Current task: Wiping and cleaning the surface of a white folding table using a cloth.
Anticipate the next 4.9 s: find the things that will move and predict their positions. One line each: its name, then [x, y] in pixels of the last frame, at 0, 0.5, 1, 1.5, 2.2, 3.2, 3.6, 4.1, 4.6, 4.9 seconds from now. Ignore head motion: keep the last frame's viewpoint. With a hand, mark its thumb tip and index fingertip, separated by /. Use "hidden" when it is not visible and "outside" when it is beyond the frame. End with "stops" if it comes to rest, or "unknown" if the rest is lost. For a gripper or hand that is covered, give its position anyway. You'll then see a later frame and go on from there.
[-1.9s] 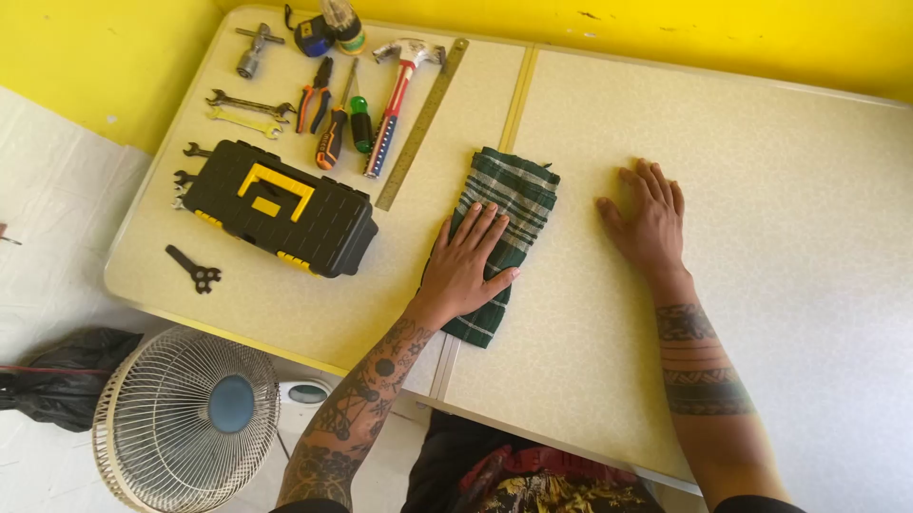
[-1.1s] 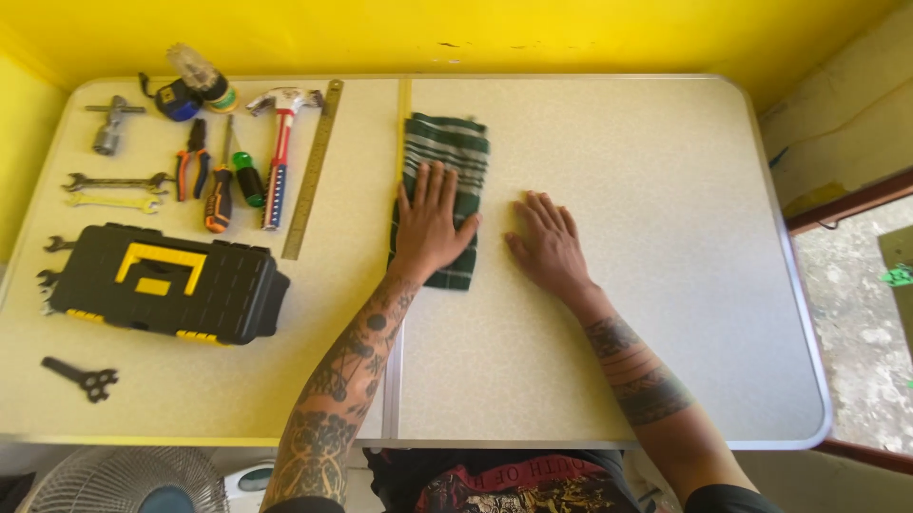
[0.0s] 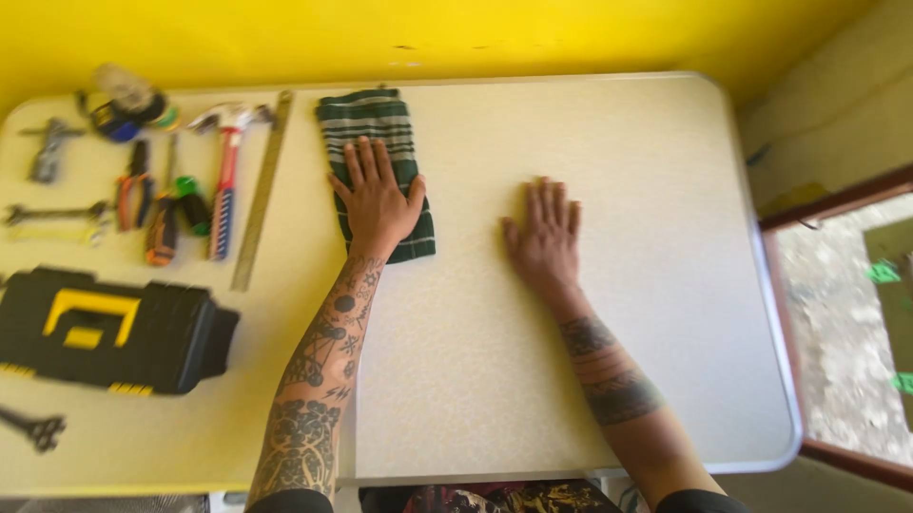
green plaid cloth: [375, 175] [464, 184] [430, 260] [351, 269] [382, 172] [367, 251] [351, 233] [420, 190] [486, 202] [455, 209]
left hand: [420, 177]/[375, 140] [499, 204]/[477, 151] [454, 288]/[441, 237] [382, 282]/[346, 237] [453, 195]/[382, 133] [407, 278]/[376, 221] [399, 252]/[358, 197] [473, 208]/[436, 156] [526, 233]/[506, 177] [491, 239]/[471, 183]
right hand: [506, 220]/[534, 181] [505, 217]/[529, 181] [511, 219]/[534, 184] [514, 216]/[533, 181] [509, 222]/[535, 185] [518, 221]/[537, 186] [567, 220]/[594, 187] [568, 210]/[596, 181] stops

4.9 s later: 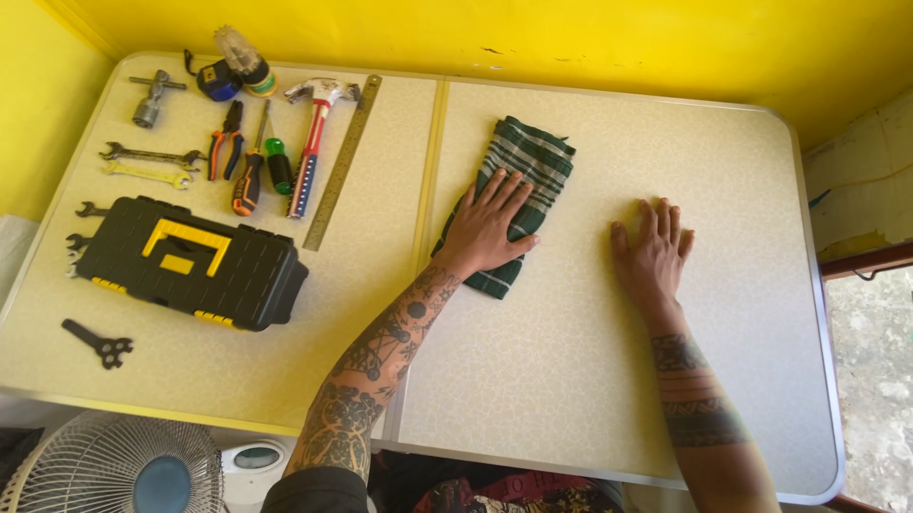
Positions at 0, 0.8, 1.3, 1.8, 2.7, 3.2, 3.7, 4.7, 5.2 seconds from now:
green plaid cloth: [506, 205] [432, 261] [535, 275] [484, 198] [574, 217] [441, 231] [388, 216] [540, 244] [397, 233]
left hand: [536, 239]/[526, 183] [471, 299]/[441, 236] [563, 328]/[558, 254] [519, 226]/[492, 167] [608, 250]/[591, 190] [468, 259]/[424, 187] [434, 232]/[378, 184] [564, 281]/[552, 217] [427, 251]/[388, 201]
right hand: [616, 226]/[646, 202] [549, 219]/[568, 183] [618, 214]/[645, 189] [613, 210]/[642, 183] [637, 216]/[645, 189] [610, 214]/[629, 192] [577, 231]/[597, 199] [606, 239]/[618, 205] [593, 235]/[601, 208]

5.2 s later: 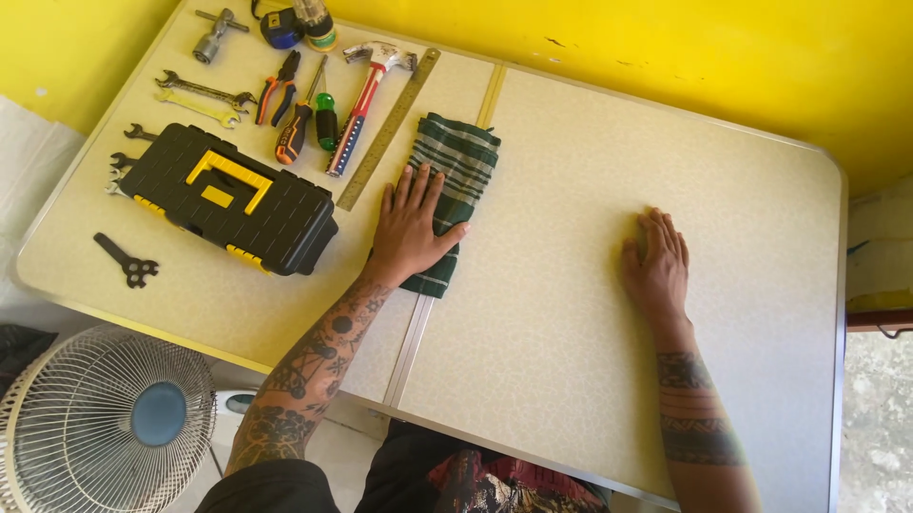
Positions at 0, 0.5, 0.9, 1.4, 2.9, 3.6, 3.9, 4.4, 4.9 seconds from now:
green plaid cloth: [439, 204] [533, 245] [499, 231] [499, 125] [403, 245] [500, 149] [521, 93] [591, 161] [602, 239]
left hand: [466, 227]/[436, 172] [560, 282]/[545, 217] [517, 265]/[503, 204] [540, 142]/[497, 97] [430, 260]/[397, 215] [527, 178]/[512, 123] [560, 108]/[529, 64] [623, 187]/[599, 136] [492, 184]/[478, 155]
right hand: [631, 241]/[643, 215] [620, 227]/[642, 209] [628, 222]/[651, 195] [622, 224]/[647, 197] [574, 189]/[608, 164] [614, 228]/[630, 196] [619, 227]/[638, 195] [630, 222]/[652, 196] [645, 222]/[668, 198]

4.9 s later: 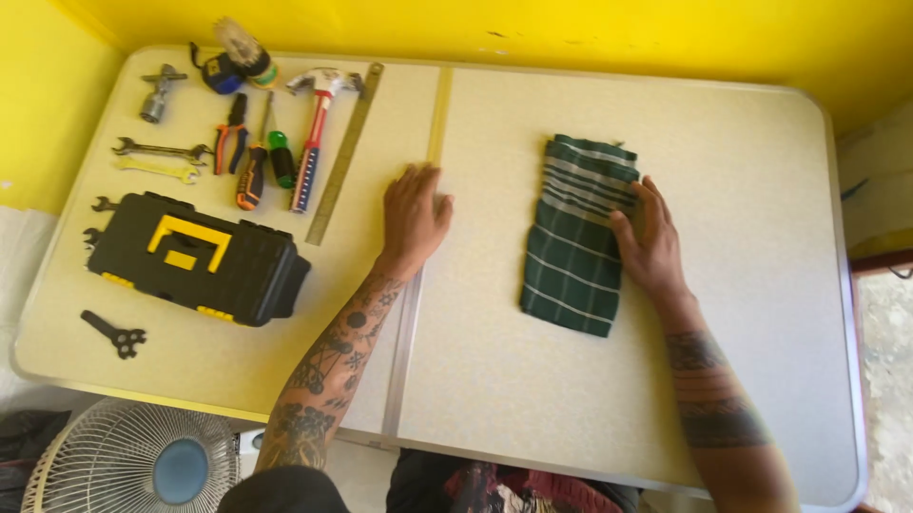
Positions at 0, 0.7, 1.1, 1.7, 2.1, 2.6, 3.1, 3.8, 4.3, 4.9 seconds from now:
green plaid cloth: [579, 235] [486, 232] [463, 206] [686, 198] [545, 196] [513, 244] [715, 285] [608, 158] [441, 134] [432, 193]
left hand: [455, 199]/[436, 169] [387, 191]/[387, 179] [384, 196]/[385, 176] [424, 233]/[410, 196] [437, 255]/[423, 192] [419, 262]/[409, 185] [449, 212]/[422, 114] [406, 209]/[403, 187] [358, 178]/[365, 174] [352, 185]/[357, 180]
right hand: [620, 212]/[641, 181] [453, 210]/[468, 167] [406, 207]/[414, 161] [646, 162]/[685, 131] [506, 163]/[538, 132] [468, 236]/[470, 200] [685, 246]/[731, 224] [586, 120]/[631, 103] [406, 100]/[442, 73] [386, 181]/[404, 139]

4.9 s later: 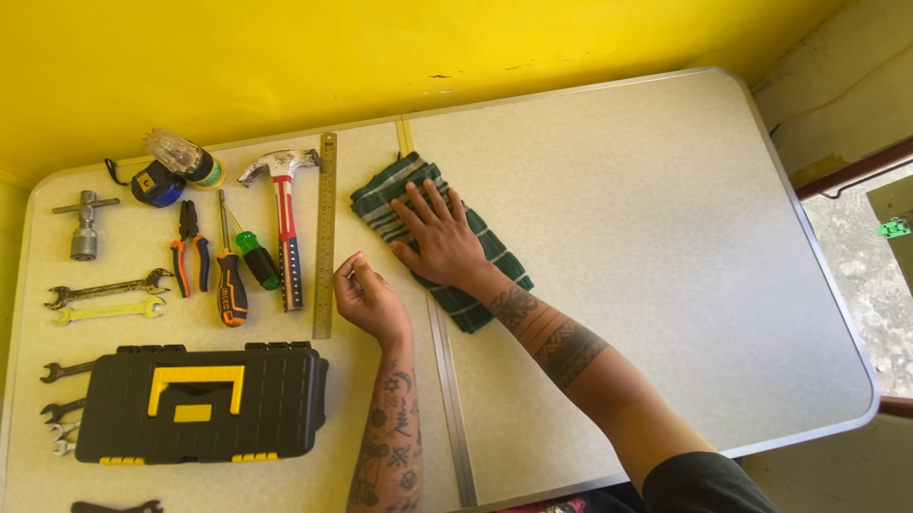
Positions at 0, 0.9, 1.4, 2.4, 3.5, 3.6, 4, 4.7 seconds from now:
green plaid cloth: [441, 242] [671, 233] [725, 172] [643, 194] [608, 195] [571, 197] [517, 250] [604, 203]
left hand: [359, 259]/[362, 252] [505, 245]/[493, 218] [557, 234]/[538, 179] [552, 231]/[532, 189] [449, 243]/[419, 208] [446, 243]/[418, 208] [425, 239]/[410, 207] [425, 238]/[412, 208]
right hand: [392, 244]/[397, 197] [626, 220]/[637, 179] [691, 145]/[715, 113] [603, 168]/[627, 135] [577, 161]/[599, 133] [535, 165]/[554, 135] [470, 253]/[467, 210] [570, 173]/[589, 145]

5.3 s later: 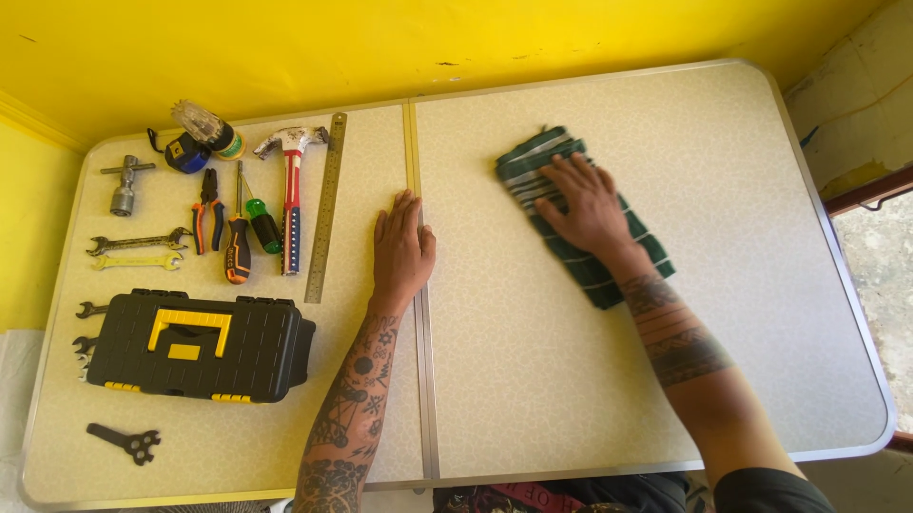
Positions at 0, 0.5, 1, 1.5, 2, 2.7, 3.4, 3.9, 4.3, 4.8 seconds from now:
green plaid cloth: [583, 217] [631, 192] [488, 218] [554, 225] [710, 202] [554, 210] [644, 226] [634, 203] [508, 225] [578, 212]
right hand: [537, 204]/[545, 166] [607, 159]/[637, 138] [444, 207]/[455, 171] [509, 220]/[511, 182] [674, 171]/[700, 146] [521, 183]/[543, 155] [597, 208]/[611, 172] [614, 172]/[647, 152] [470, 210]/[486, 175] [537, 202]/[543, 167]

